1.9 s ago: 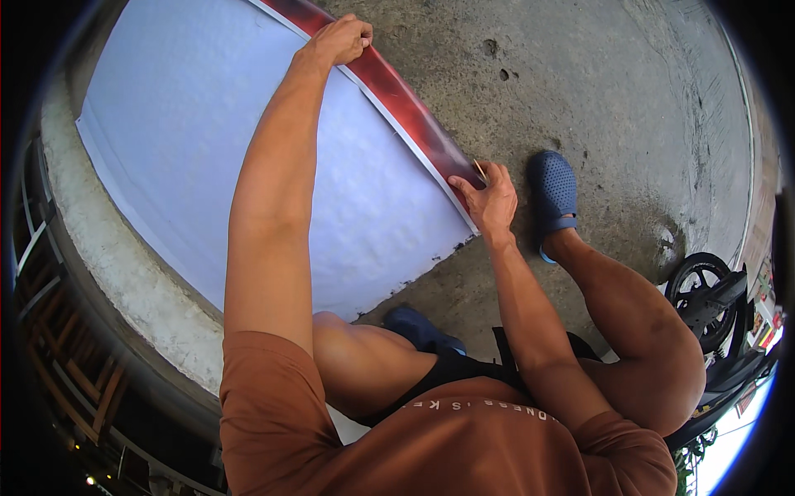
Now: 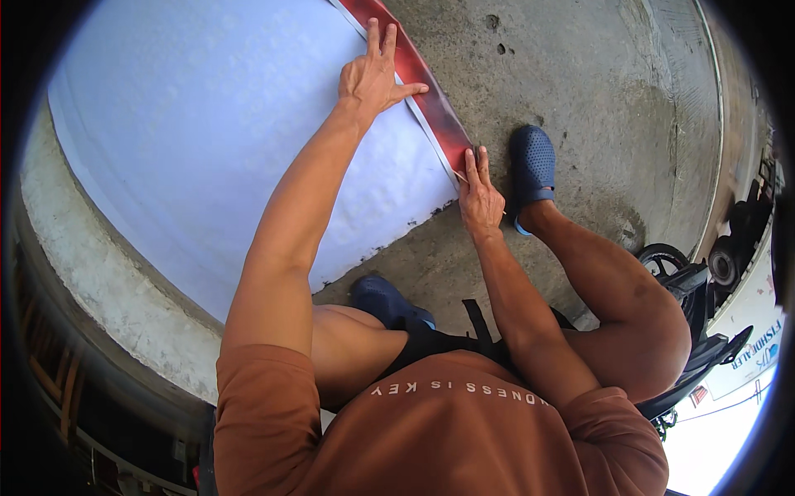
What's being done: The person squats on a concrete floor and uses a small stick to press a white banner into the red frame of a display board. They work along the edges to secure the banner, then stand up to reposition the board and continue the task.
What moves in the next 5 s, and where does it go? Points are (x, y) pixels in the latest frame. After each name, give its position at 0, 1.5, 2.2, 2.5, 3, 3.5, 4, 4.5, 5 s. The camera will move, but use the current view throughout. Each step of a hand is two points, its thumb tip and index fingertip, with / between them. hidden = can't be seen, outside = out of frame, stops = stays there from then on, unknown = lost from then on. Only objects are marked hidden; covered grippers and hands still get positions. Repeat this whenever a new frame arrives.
white banner with red printed side: (230, 105) (197, 87) (195, 87) (198, 97) (205, 108) (207, 116) (222, 119) (227, 130) (187, 77)
small wooden stick: (461, 179) (450, 172) (459, 171) (468, 171) (510, 175) (513, 165) (508, 153) (500, 140) (494, 148)
left hand: (426, 88)/(390, 26) (397, 42)/(358, 2) (398, 29)/outside (400, 26)/outside (396, 22)/outside (415, 37)/(375, 3) (451, 118)/(414, 57) stops
right hand: (463, 178)/(470, 150) (452, 165)/(464, 139) (462, 166)/(472, 140) (473, 167)/(480, 142) (489, 171)/(499, 167) (487, 170)/(496, 173) (480, 160)/(494, 165) (480, 158)/(497, 153) (477, 158)/(489, 158)

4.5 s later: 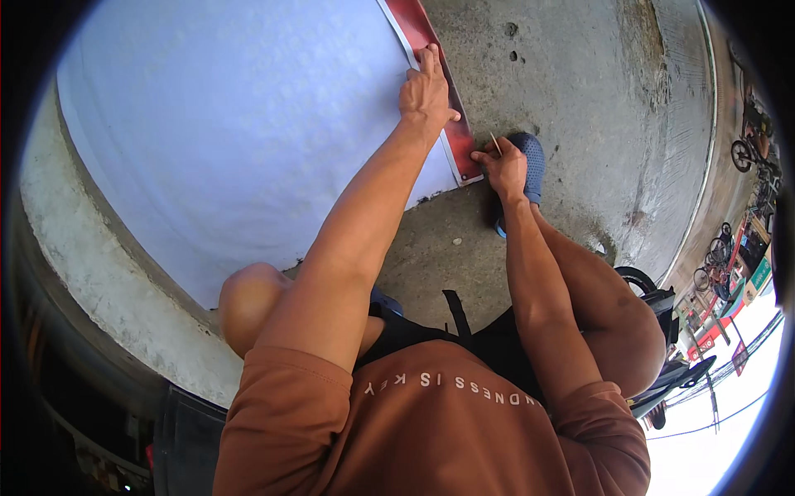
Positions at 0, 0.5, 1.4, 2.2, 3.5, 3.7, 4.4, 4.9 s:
white banner with red printed side: (230, 87) (203, 26) (199, 39) (197, 67) (156, 117) (135, 145) (120, 182) (154, 137)
small wooden stick: (497, 145) (489, 151) outside outside outside outside (298, 14) (290, 19)
left hand: (457, 117)/(428, 46) (458, 116)/(432, 47) (309, 65)/(292, 57) (153, 217)/(140, 229) (93, 289)/(96, 296) (74, 299)/(77, 307) (83, 337)/(83, 342) (135, 244)/(130, 245)
right hand: (474, 159)/(491, 156) (472, 158)/(483, 160) outside outside outside outside (291, 30)/(306, 23) (292, 28)/(304, 15)

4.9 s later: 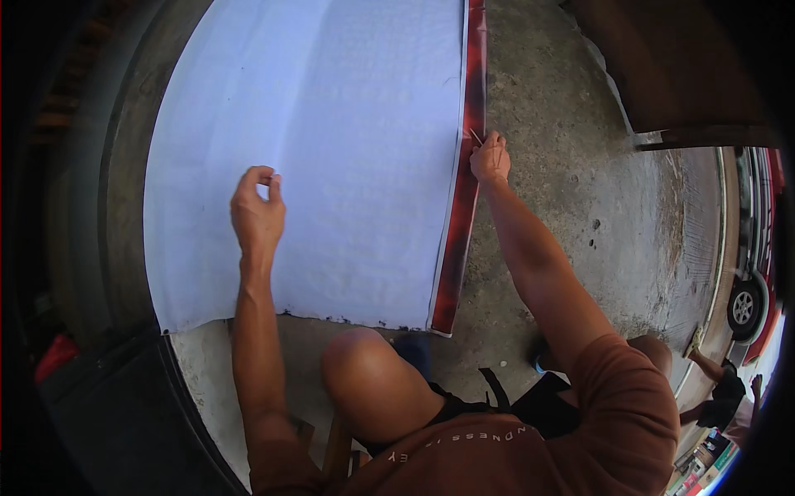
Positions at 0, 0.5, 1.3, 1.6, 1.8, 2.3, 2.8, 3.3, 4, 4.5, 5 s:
white banner with red printed side: (317, 124) (321, 151) (326, 186) (330, 189) (332, 188) (334, 191) (335, 196) (335, 200) (335, 191) (337, 197) (332, 204)
small wooden stick: (477, 138) (480, 154) (479, 172) (475, 170) (476, 170) (476, 170) (475, 169) (476, 184) (470, 306) (471, 304) (478, 298)
left hand: (271, 180)/(264, 175) (440, 258)/(431, 255) (459, 299)/(437, 303) (443, 329)/(430, 333) (446, 331)/(433, 336) (442, 329)/(424, 327) (444, 329)/(436, 314) (446, 329)/(461, 307) (446, 327)/(456, 298) (438, 329)/(441, 307) (438, 329)/(442, 306)
right hand: (475, 146)/(486, 143) (478, 165)/(476, 148) (475, 188)/(480, 150) (474, 189)/(480, 147) (474, 189)/(481, 150) (474, 189)/(481, 155) (472, 188)/(480, 156) (469, 199)/(481, 173) (455, 325)/(478, 312) (455, 325)/(478, 310) (456, 314)/(482, 307)

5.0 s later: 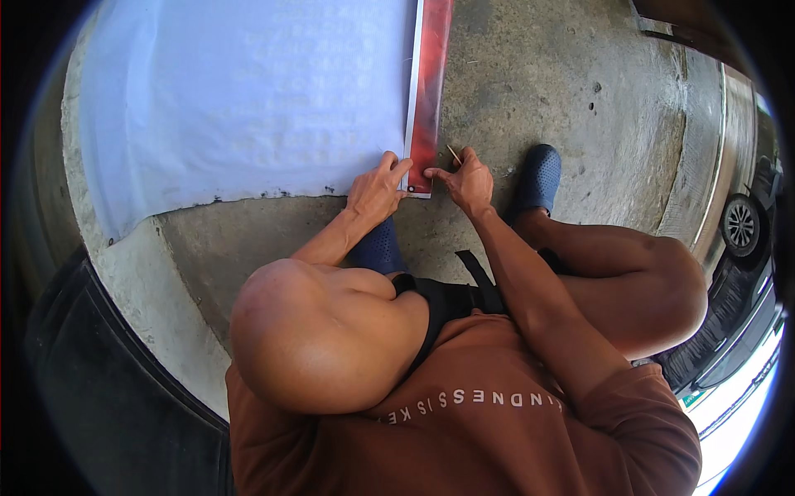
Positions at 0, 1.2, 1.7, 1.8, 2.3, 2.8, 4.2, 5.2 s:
white banner with red printed side: (261, 56) (260, 51) (251, 26) (287, 1) outside outside outside outside
small wooden stick: (455, 155) (468, 124) (464, 83) (451, 111) (447, 144) (469, 87) (501, 18) hidden
left hand: (405, 194)/(409, 164) (419, 206)/(431, 188) (415, 208)/(426, 190) (420, 210)/(431, 193) (417, 211)/(428, 191) (421, 214)/(430, 193) (162, 86)/(161, 78) unknown
right hand: (428, 175)/(460, 168) (430, 138)/(466, 140) (431, 101)/(466, 104) (432, 125)/(464, 125) (424, 160)/(453, 150) (436, 96)/(470, 102) (482, 18)/(495, 28) unknown

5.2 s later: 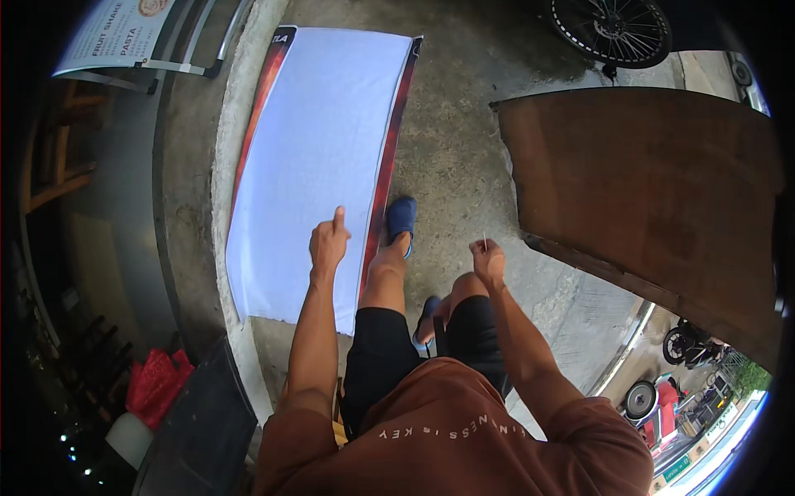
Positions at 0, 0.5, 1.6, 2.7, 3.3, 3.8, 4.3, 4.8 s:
white banner with red printed side: (317, 167) (335, 116) (342, 124) stops
small wooden stick: (484, 242) (443, 104) (434, 75) (444, 44) (431, 74) (443, 49) (449, 37) (428, 71)
left hand: (344, 217)/(345, 236) (400, 121)/(392, 117) (418, 111)/(415, 108) (417, 113)/(411, 113) (418, 104)/(410, 114) stops
right hand: (474, 252)/(478, 255) (439, 110)/(443, 111) (422, 81)/(429, 85) (428, 53)/(440, 55) (418, 90)/(433, 76) (426, 64)/(445, 56) (431, 49)/(449, 46) (416, 82)/(430, 74)

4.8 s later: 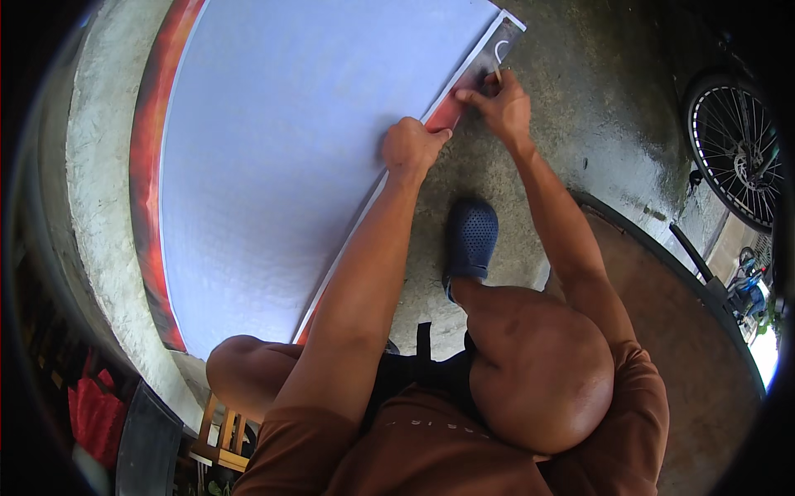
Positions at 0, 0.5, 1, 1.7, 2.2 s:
white banner with red printed side: (280, 130) (273, 170) (275, 188) (282, 175) (279, 157)
small wooden stick: (498, 76) (490, 84) (490, 78) (462, 103) (474, 105)
left hand: (449, 135)/(425, 144) (419, 181)/(400, 185) (426, 189)/(432, 162) (443, 189)/(440, 184) (428, 161)/(426, 140)
right hand: (464, 89)/(496, 81) (459, 109)/(488, 100) (463, 107)/(490, 95) (445, 133)/(461, 108) (462, 124)/(471, 100)

